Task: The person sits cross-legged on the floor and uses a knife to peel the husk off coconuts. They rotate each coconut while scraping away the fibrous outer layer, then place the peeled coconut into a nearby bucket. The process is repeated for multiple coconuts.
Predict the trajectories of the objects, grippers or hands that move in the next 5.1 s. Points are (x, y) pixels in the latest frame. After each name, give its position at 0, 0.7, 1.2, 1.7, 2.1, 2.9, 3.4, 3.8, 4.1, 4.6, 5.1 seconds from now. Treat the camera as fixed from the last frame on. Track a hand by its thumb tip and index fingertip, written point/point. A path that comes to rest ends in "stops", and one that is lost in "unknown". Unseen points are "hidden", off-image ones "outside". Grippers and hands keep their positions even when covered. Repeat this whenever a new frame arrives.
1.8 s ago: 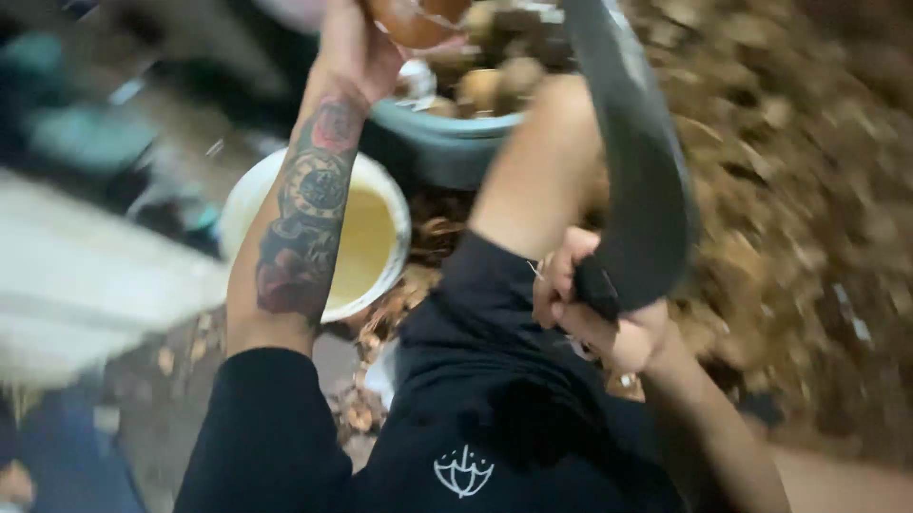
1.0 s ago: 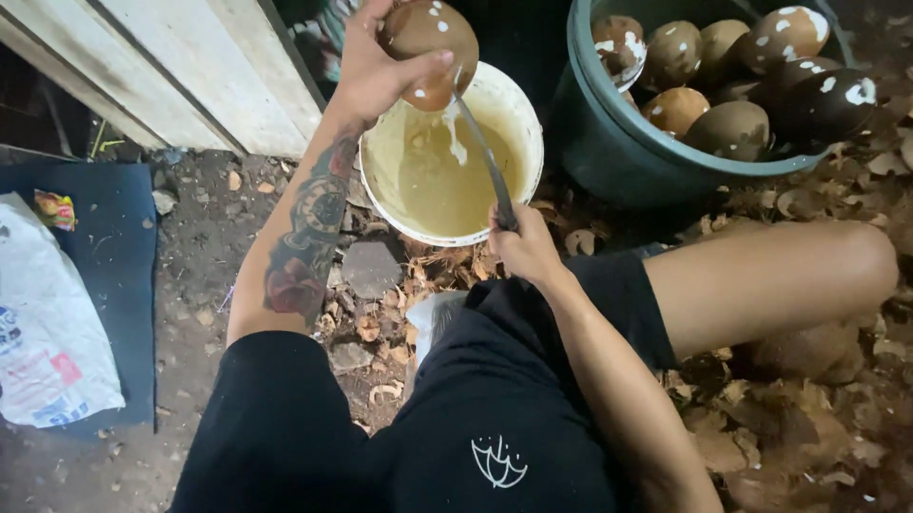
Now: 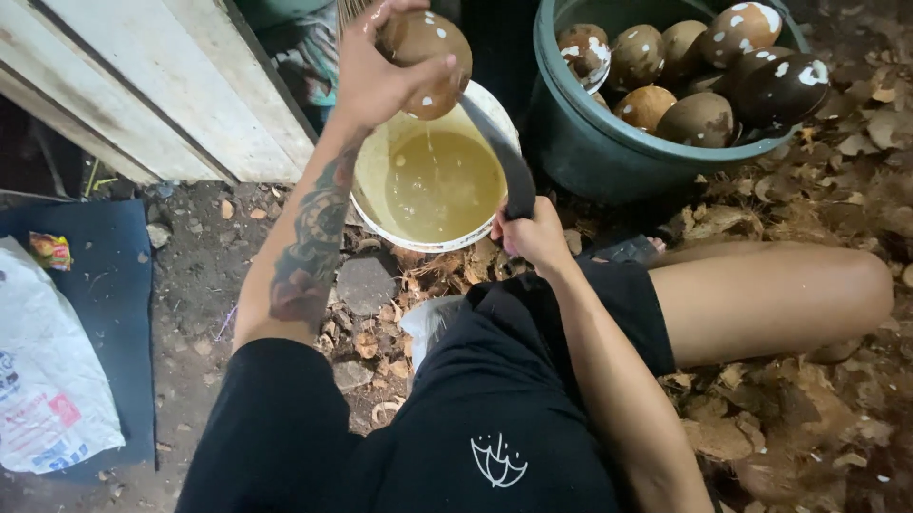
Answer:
curved machete knife: (506, 160) outside (786, 374) (765, 385) (775, 384) (791, 422) (805, 455) (805, 455) hidden hidden hidden
smooth brown peeled coconut: (425, 63) outside (855, 331) (856, 325) (836, 308) (850, 307) (858, 302) (859, 306) (855, 326) (887, 128) outside
left hand: (450, 62)/(426, 10) outside outside/(876, 312) outside/(872, 311) (893, 306)/(846, 284) (912, 285)/(843, 279) (895, 288)/(848, 265) (906, 281)/(841, 273) (903, 283)/(856, 291) (761, 31)/(732, 30) (593, 35)/outside
right hand: (501, 221)/(499, 235) outside (724, 416)/(722, 409) (722, 409)/(725, 408) (724, 404)/(757, 412) (836, 326)/(829, 340) (874, 366)/(842, 369) (787, 388)/(868, 366) (793, 323)/(900, 330) (824, 152)/outside (648, 12)/outside

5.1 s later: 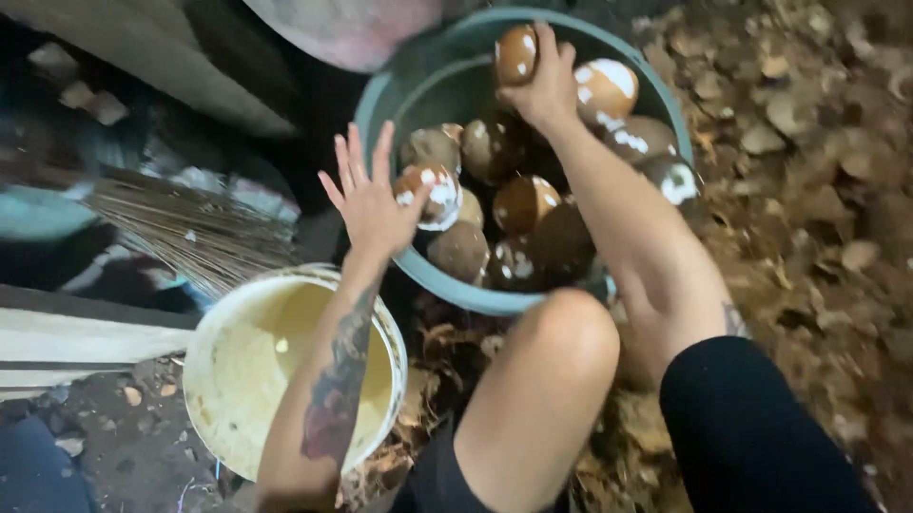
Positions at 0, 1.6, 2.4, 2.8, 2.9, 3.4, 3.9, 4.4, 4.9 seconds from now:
curved machete knife: hidden (726, 482) outside outside outside outside outside outside outside
smooth brown peeled coconut: (519, 56) (492, 56) stops
fibrous tan coconut with pale interior: hidden hidden outside (670, 493) (670, 491) outside outside (805, 494) (711, 438)
left hand: (433, 178)/(388, 124) (693, 413)/(726, 381) (670, 473)/(650, 465) (641, 512)/(613, 487) (633, 504)/(610, 489) outside outside (815, 475)/(795, 421) (721, 385)/(716, 382)
right hand: (497, 96)/(534, 26) outside/(726, 502) outside outside outside outside outside/(752, 505) outside outside

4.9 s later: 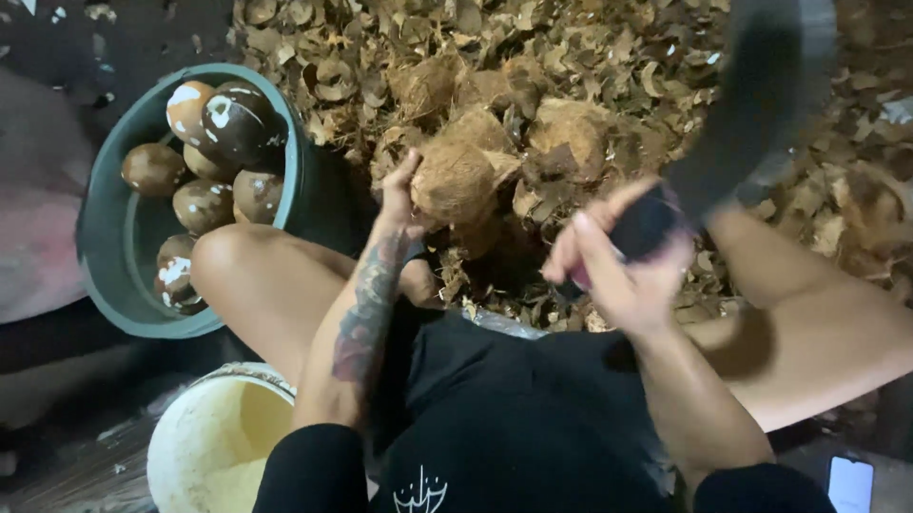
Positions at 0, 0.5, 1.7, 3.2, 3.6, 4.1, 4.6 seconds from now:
curved machete knife: (742, 128) (539, 201) hidden (536, 212) (549, 202) (773, 270) (569, 238)
fibrous tan coconut with pale interior: (454, 181) (455, 187) (499, 212) (451, 162) (434, 198) (426, 196) (436, 206)
left hand: (412, 152)/(439, 150) (414, 154)/(451, 152) (468, 173)/(522, 184) (390, 141)/(440, 128) (389, 172)/(425, 166) (391, 180)/(427, 173) (404, 193)/(426, 184)
right hand: (572, 219)/(591, 221) (526, 258)/(528, 267) (615, 120)/(578, 139) (570, 273)/(582, 248) (570, 262)/(571, 243) (568, 324)/(575, 314) (514, 339)/(519, 340)

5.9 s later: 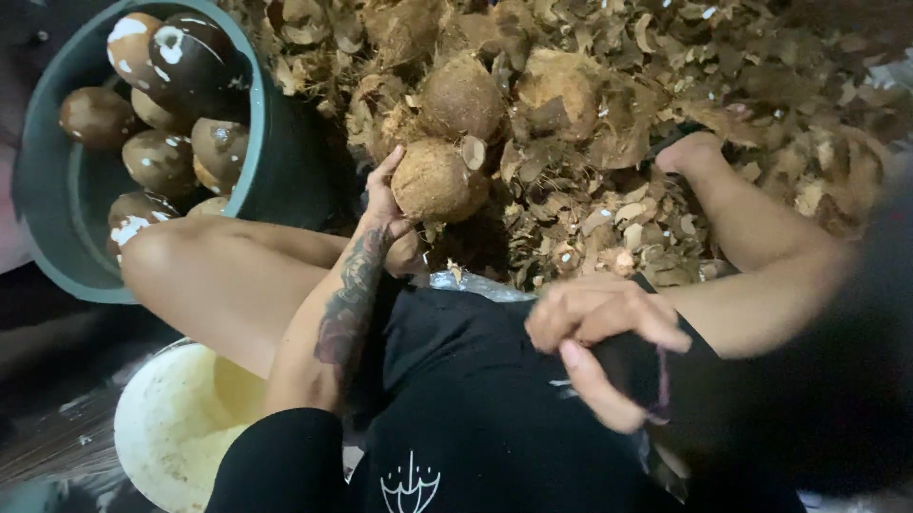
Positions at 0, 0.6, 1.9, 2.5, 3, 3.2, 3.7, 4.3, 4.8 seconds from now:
curved machete knife: (813, 385) (739, 444) (768, 430) (771, 429) (709, 213) (544, 286) (818, 373) (824, 317) (600, 179)
left hand: (399, 147)/(433, 149) (403, 141)/(429, 140) (397, 141)/(432, 141) (382, 138)/(421, 129) (399, 144)/(437, 141) (411, 139)/(427, 146) (410, 143)/(439, 142) (412, 147)/(443, 149) (394, 145)/(428, 137)
right hand: (580, 339)/(563, 344) (511, 306)/(519, 307) (552, 310)/(559, 307) (551, 302)/(566, 315) (537, 289)/(546, 281) (528, 285)/(528, 289) (554, 372)/(557, 374) (583, 316)/(591, 315) (555, 277)/(559, 281)

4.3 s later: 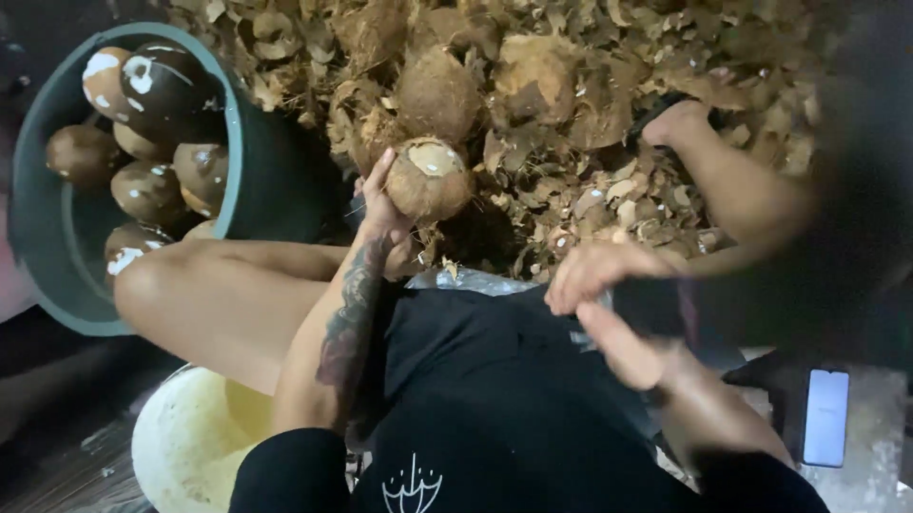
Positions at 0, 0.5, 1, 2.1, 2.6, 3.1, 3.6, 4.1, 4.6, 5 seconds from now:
curved machete knife: (813, 271) (577, 159) (504, 204) (485, 219) (762, 403) (621, 146) (492, 163) (505, 209) (472, 225) (562, 142)
fibrous tan coconut with pale interior: (428, 180) (418, 176) (413, 176) (424, 171) (415, 170) (414, 169) (399, 162) (402, 183) (409, 180) (405, 163)
left hand: (389, 150)/(422, 148) (371, 150)/(406, 138) (372, 152)/(410, 136) (393, 143)/(418, 143) (378, 146)/(399, 136) (364, 137)/(404, 135) (347, 142)/(393, 127) (355, 148)/(401, 131) (366, 153)/(400, 137) (347, 147)/(395, 125)
right hand: (574, 298)/(582, 297) (544, 263)/(549, 267) (525, 276)/(531, 281) (508, 265)/(507, 270) (537, 299)/(543, 307) (535, 272)/(546, 280) (520, 271)/(525, 274) (516, 273)/(524, 284) (496, 279)/(511, 286) (523, 268)/(538, 268)

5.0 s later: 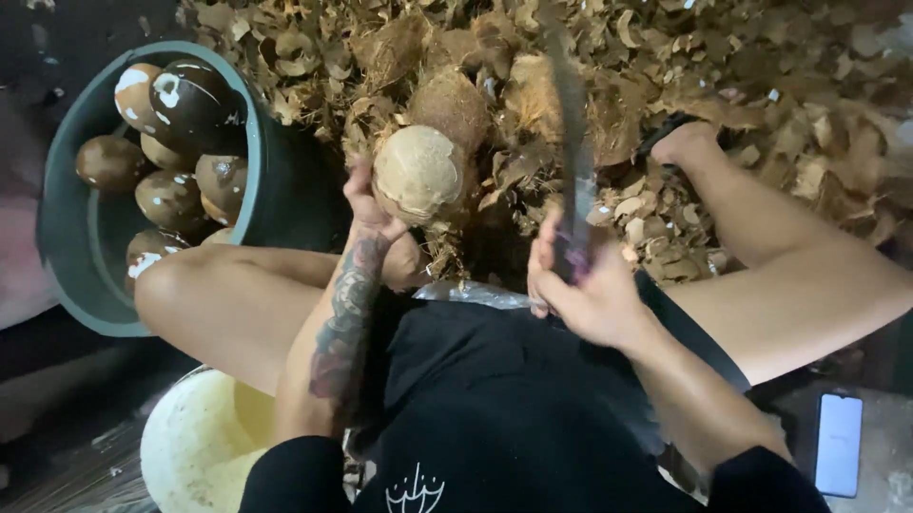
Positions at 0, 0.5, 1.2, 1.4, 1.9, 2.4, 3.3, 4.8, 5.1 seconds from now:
curved machete knife: (573, 157) (498, 225) (505, 186) (789, 366) (624, 147) (499, 211) (593, 275) (477, 246) (594, 210)
fibrous tan coconut with pale interior: (419, 174) (410, 174) (427, 188) (432, 195) (413, 178) (427, 197) (421, 185) (419, 203) (413, 177)
left hand: (364, 157)/(411, 137) (367, 157)/(409, 145) (379, 161)/(422, 154) (403, 160)/(430, 164) (369, 152)/(405, 141) (398, 159)/(426, 155) (389, 155)/(421, 154) (401, 165)/(432, 157) (377, 153)/(412, 147)
right hand: (531, 279)/(546, 279) (504, 285)/(509, 287) (514, 278)/(523, 280) (536, 306)/(549, 316) (554, 262)/(563, 255) (515, 284)/(521, 285) (507, 295)/(509, 304) (507, 297)/(515, 304) (512, 343)/(528, 341)

